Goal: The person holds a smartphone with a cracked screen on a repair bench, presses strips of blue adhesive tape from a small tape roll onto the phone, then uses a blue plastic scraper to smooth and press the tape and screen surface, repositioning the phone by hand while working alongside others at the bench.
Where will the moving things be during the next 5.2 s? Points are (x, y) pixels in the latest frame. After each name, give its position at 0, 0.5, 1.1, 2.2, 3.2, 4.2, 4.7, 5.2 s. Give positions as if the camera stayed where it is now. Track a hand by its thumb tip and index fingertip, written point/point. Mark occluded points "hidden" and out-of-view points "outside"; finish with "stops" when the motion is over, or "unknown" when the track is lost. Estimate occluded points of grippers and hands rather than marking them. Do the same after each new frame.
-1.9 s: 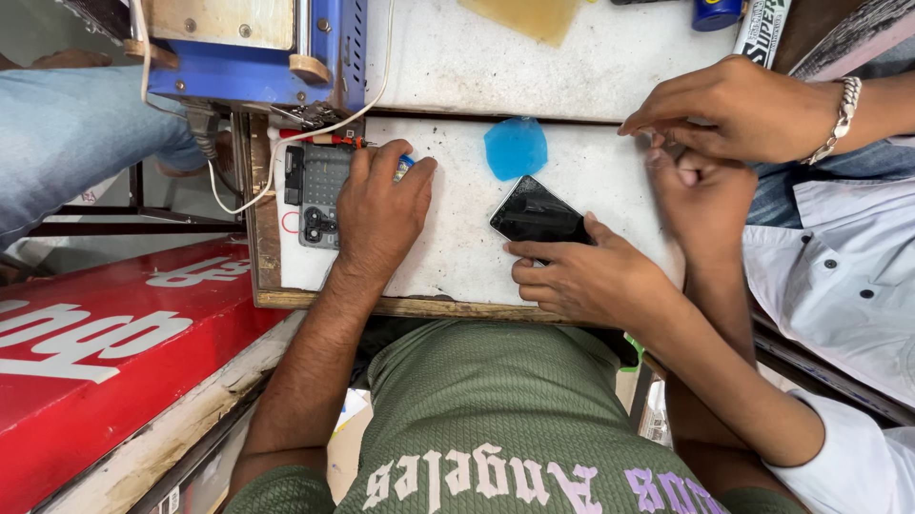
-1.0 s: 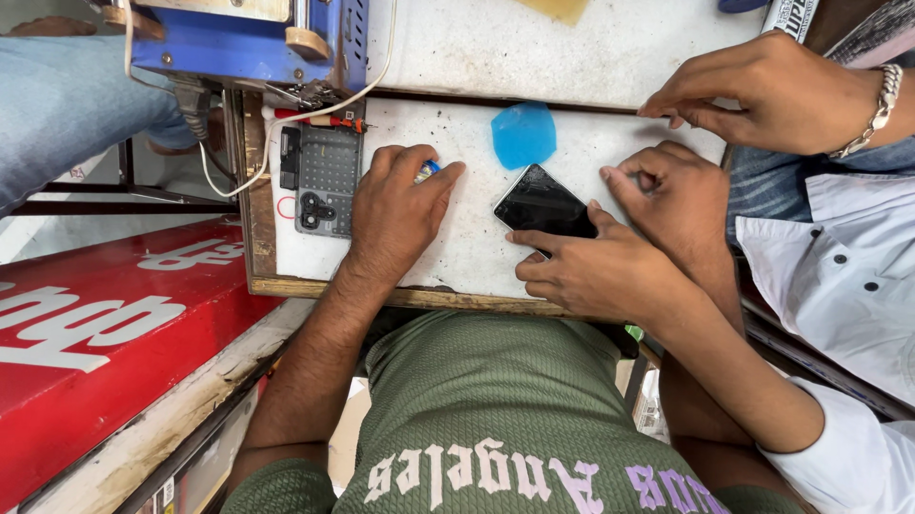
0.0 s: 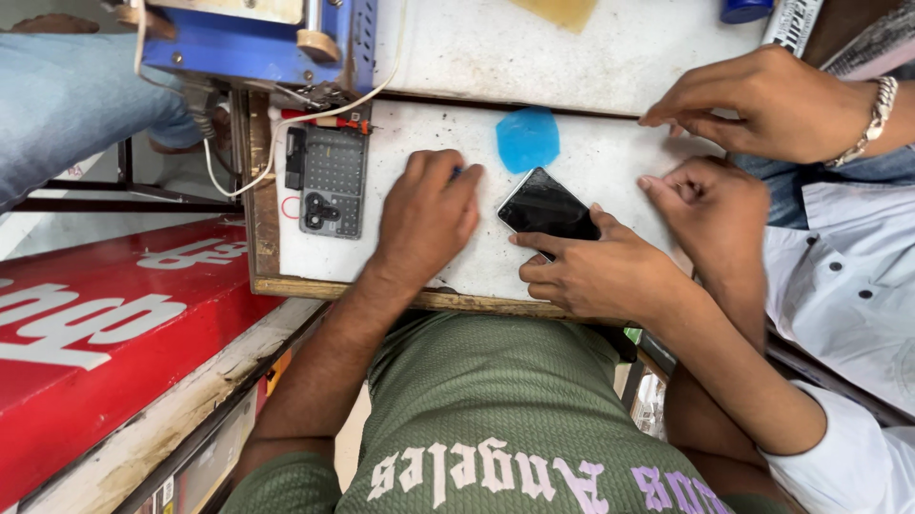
small blue roll with yellow label: (455, 177) (471, 201) (439, 209) (422, 220) (407, 228) (379, 276) (393, 261) (389, 312)
left hand: (469, 200)/(474, 170) (484, 206)/(488, 181) (441, 197)/(453, 187) (428, 206)/(436, 195) (416, 207)/(420, 198) (385, 252)/(391, 241) (401, 241)/(409, 230) (394, 292)/(401, 281)
right hand: (600, 210)/(525, 224) (598, 242)/(527, 228) (592, 195)/(513, 226) (590, 194)/(516, 232) (599, 235)/(524, 231) (600, 239)/(525, 235) (598, 211)/(519, 229) (591, 205)/(511, 234)

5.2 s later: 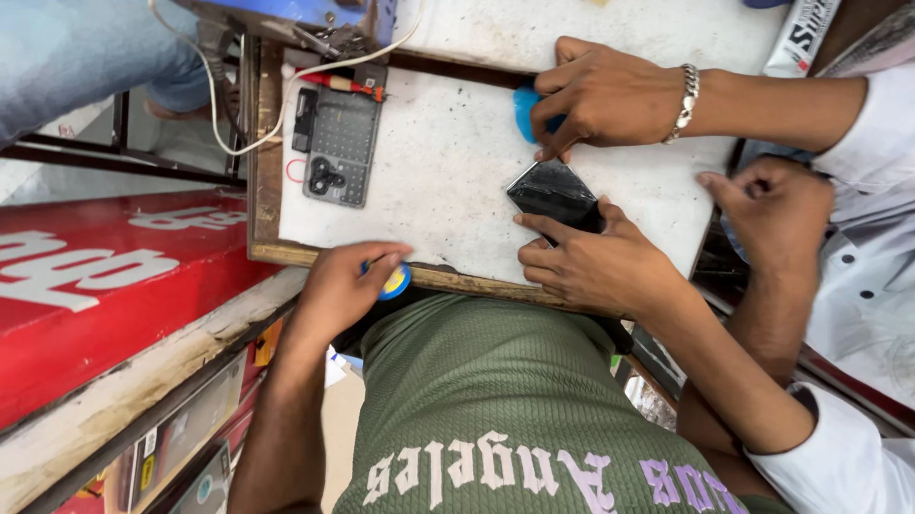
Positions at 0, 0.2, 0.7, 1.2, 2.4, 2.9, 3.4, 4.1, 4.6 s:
small blue roll with yellow label: (390, 278) (355, 325) (370, 282) (368, 359) (494, 253) (546, 211) (505, 222) (603, 285) (516, 198)
left hand: (397, 258)/(404, 249) (363, 309)/(372, 296) (367, 276)/(376, 270) (374, 341)/(388, 323) (499, 237)/(502, 224) (553, 195)/(560, 183) (514, 216)/(523, 204) (590, 282)/(617, 269) (528, 188)/(540, 182)
right hand: (603, 181)/(520, 206) (601, 187)/(526, 213) (605, 216)/(538, 207) (533, 212)/(510, 182) (571, 176)/(550, 173) (563, 145)/(537, 148) (556, 123)/(537, 119) (574, 129)/(534, 119) (790, 256)/(753, 274)

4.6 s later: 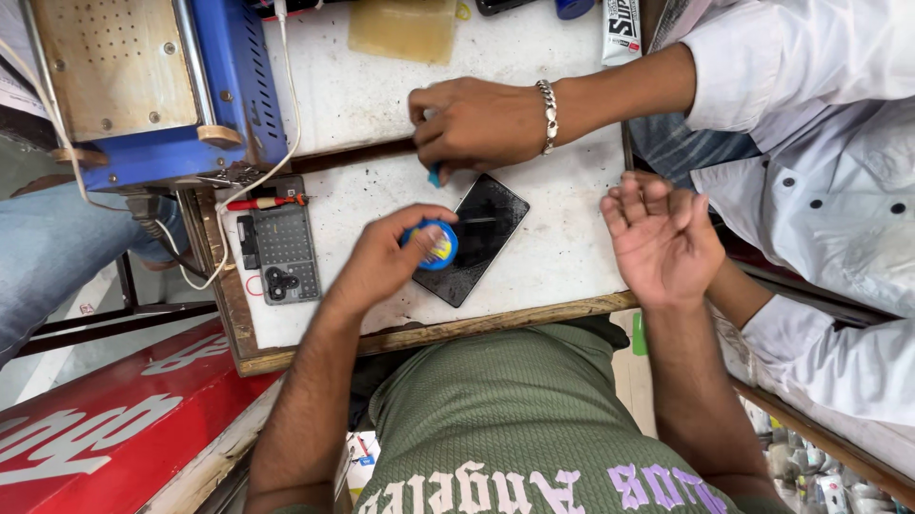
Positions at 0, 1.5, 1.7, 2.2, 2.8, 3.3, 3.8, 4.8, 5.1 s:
small blue roll with yellow label: (432, 244) (457, 254) (457, 210) (453, 181) (456, 176) (422, 191) (387, 205) stops
blue plastic scraper: (435, 174) (435, 174) (435, 174) (435, 174) (435, 174) (435, 174) (486, 166) (498, 187) (498, 188)
left hand: (440, 232)/(452, 222) (485, 273)/(462, 238) (478, 228)/(489, 207) (468, 197)/(490, 177) (475, 192)/(491, 180) (435, 210)/(431, 191) (476, 172)/(481, 152) (484, 187)/(494, 174) (484, 190)/(496, 176)
right hand: (701, 207)/(676, 234) (540, 253)/(546, 241) (546, 245)/(567, 249) (531, 217)/(533, 179) (511, 231)/(516, 188) (521, 240)/(524, 233) (510, 259)/(512, 248) (515, 247)/(518, 242) (515, 246)/(519, 243)

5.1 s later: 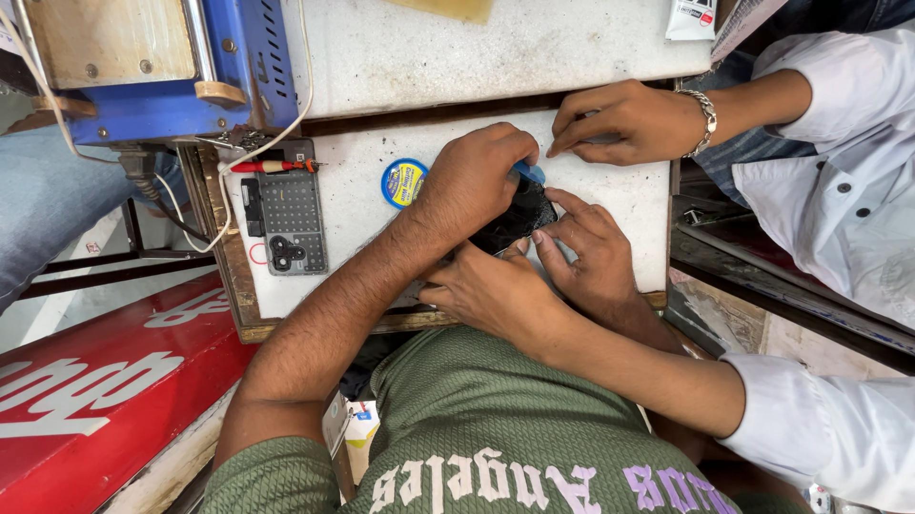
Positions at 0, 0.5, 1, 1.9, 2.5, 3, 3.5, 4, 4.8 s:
small blue roll with yellow label: (406, 183) (406, 183) (410, 183) (409, 178) (353, 192) (342, 207) (363, 184) (415, 176) (301, 216)
blue plastic scraper: (528, 171) (529, 151) (497, 138) stops
small red screwdriver: (273, 166) (273, 166) (273, 166) (273, 166) (252, 164) (241, 167) (245, 167) stops
gray phone back cover: (293, 223) (293, 223) (293, 223) (293, 223) (272, 219) (259, 220) (270, 228) (279, 229) (287, 223)
left hand: (513, 174)/(527, 159) (517, 158)/(528, 137) (440, 201)/(433, 152) (425, 196)/(428, 168) (365, 176)/(370, 163) (358, 189)/(355, 182) (396, 173)/(377, 173) (436, 172)/(422, 170) (332, 204)/(312, 204)
right hand: (540, 237)/(544, 234) (539, 239)/(545, 237) (503, 271)/(460, 277) (489, 282)/(465, 285) (499, 273)/(465, 276) (499, 273)/(465, 282) (479, 286)/(468, 280) (451, 303)/(459, 280) (484, 288)/(470, 282)

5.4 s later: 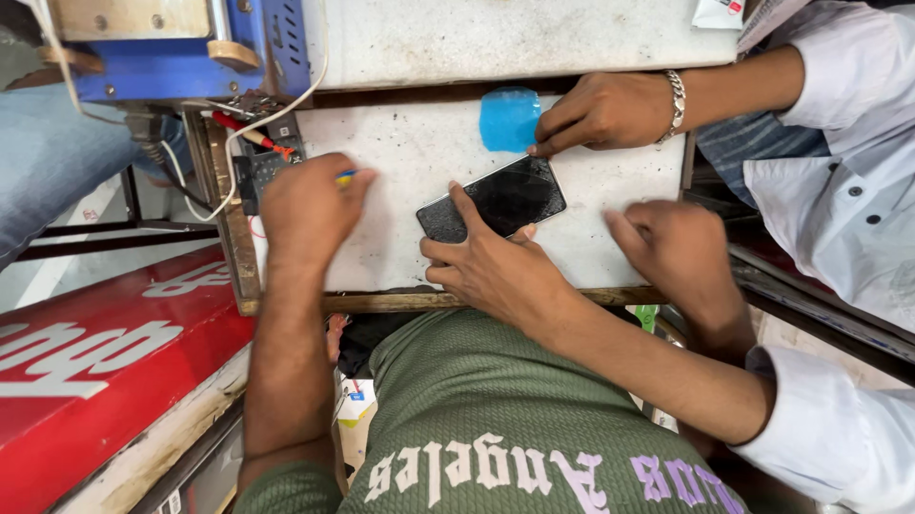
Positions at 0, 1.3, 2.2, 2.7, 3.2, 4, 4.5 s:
smartphone with cracked screen: (492, 206) (500, 209) (381, 128) outside outside outside outside
small blue roll with yellow label: (343, 178) (387, 164) stops
gray phone back cover: (272, 178) (284, 201) stops
left hand: (373, 177)/(351, 174) (481, 193)/(479, 165) (350, 175)/(347, 157) outside outside (411, 189)/(363, 136) (409, 186)/(363, 139)
right hand: (521, 256)/(477, 267) (523, 250)/(451, 253) (680, 310)/(635, 301) (862, 100)/(865, 84) (614, 333)/(608, 321) unknown

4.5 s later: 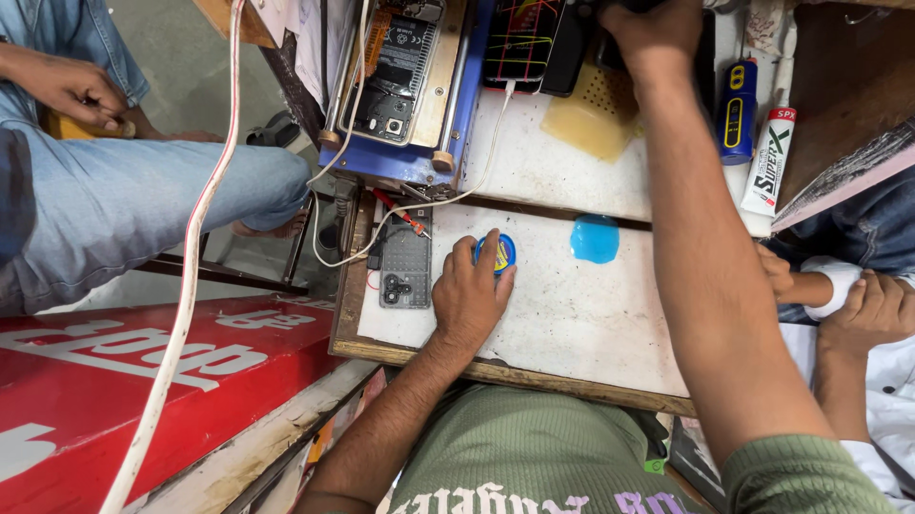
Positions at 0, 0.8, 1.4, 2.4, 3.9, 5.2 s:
smartphone in black case: hidden (665, 42) (665, 42) (663, 42) (637, 33) (615, 62)

